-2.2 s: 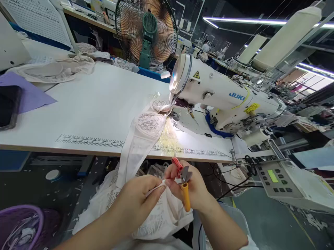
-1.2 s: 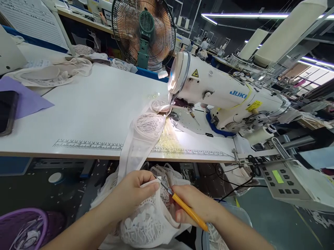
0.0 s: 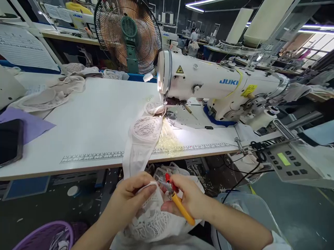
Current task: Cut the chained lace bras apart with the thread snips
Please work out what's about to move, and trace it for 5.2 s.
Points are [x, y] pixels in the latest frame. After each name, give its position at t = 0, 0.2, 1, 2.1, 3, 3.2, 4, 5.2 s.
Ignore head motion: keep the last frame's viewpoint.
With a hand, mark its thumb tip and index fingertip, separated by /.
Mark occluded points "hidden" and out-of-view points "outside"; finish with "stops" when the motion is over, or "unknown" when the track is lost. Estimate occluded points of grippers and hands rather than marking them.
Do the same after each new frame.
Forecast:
red and orange handled scissors: [173, 193] [168, 192] [175, 194] [184, 190] [187, 193] [187, 192] [172, 193] [171, 199]
left hand: [156, 185]/[157, 193] [153, 185]/[153, 184] [152, 185]/[146, 194] [156, 189]/[148, 201] [156, 188]/[145, 201] [157, 190]/[146, 201] [152, 190]/[152, 195] [152, 187]/[148, 185]
right hand: [160, 210]/[169, 196] [155, 203]/[166, 196] [159, 210]/[168, 198] [182, 204]/[191, 192] [181, 213]/[198, 196] [182, 207]/[199, 195] [156, 205]/[166, 197] [159, 209]/[170, 203]

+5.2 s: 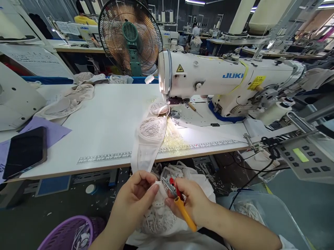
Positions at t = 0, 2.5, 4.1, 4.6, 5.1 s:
red and orange handled scissors: [177, 196] [207, 190] [257, 225] [271, 245] [255, 226]
pale pink lace bra: [159, 215] [153, 207] outside outside outside
right hand: [166, 205]/[176, 201] [201, 199]/[207, 195] [230, 218]/[234, 219] outside/[253, 246] [236, 229]/[238, 230]

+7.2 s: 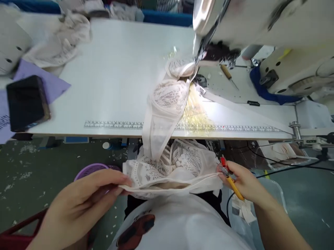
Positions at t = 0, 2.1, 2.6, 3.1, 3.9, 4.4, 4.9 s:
red and orange handled scissors: [228, 174] [192, 191] [194, 196] [201, 195] [207, 204] [206, 199] [203, 195]
pale pink lace bra: [167, 186] [155, 184] [155, 192] [153, 200] [159, 206] [162, 203] [160, 196]
right hand: [221, 175]/[220, 173] [179, 197]/[181, 190] [185, 196]/[186, 198] [190, 198]/[193, 198] [191, 205]/[195, 208] [192, 201]/[193, 199] [193, 192]/[198, 194]

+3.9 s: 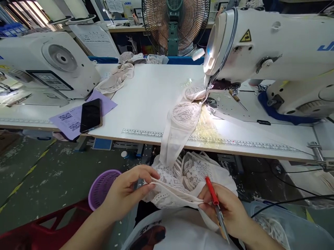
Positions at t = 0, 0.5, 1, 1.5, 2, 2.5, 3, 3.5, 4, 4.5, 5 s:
red and orange handled scissors: [216, 205] [216, 201] [213, 195] [204, 156] [189, 163] [190, 164] [206, 164] [206, 168] [206, 177] [202, 194] [202, 195]
pale pink lace bra: [175, 197] [177, 195] [176, 187] [177, 121] [178, 134] [175, 135] [175, 142] [173, 144] [170, 155] [169, 196] [171, 198]
left hand: [151, 182]/[150, 188] [157, 180]/[158, 171] [151, 176]/[155, 177] unknown
right hand: [201, 204]/[206, 207] [203, 202]/[204, 200] [203, 191]/[208, 194] [215, 138]/[207, 142] [191, 153]/[188, 153] [192, 152]/[191, 154] [203, 154]/[198, 157] [200, 157]/[196, 159] [202, 167]/[196, 172] [190, 202]/[211, 204] [194, 199]/[208, 203]

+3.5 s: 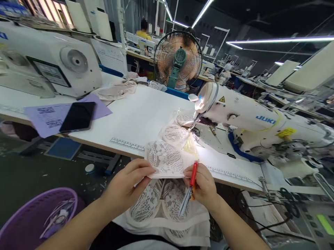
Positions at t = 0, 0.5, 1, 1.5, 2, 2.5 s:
red and orange handled scissors: [191, 187] [191, 195] [186, 214] [184, 216] [186, 224] [186, 232]
pale pink lace bra: [167, 160] [164, 170] [156, 213] [156, 217] [152, 227] [149, 233]
left hand: [146, 176]/[157, 174] [141, 182]/[151, 185] unknown
right hand: [187, 177]/[184, 177] [188, 185]/[184, 189] [173, 223]/[193, 223] [176, 221]/[189, 225] [175, 227]/[191, 228] [176, 238]/[187, 241]

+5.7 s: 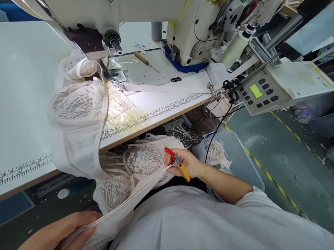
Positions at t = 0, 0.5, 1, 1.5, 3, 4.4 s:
red and orange handled scissors: [177, 162] [176, 160] [171, 153] [183, 160] [182, 154] [152, 195]
pale pink lace bra: [123, 212] [121, 209] [122, 202] [122, 209] [131, 201] [103, 241]
right hand: [167, 173]/[169, 166] [163, 174]/[168, 163] [160, 163]/[165, 157] [171, 167]/[173, 161] [171, 161]/[172, 155] [148, 202]/[149, 202]

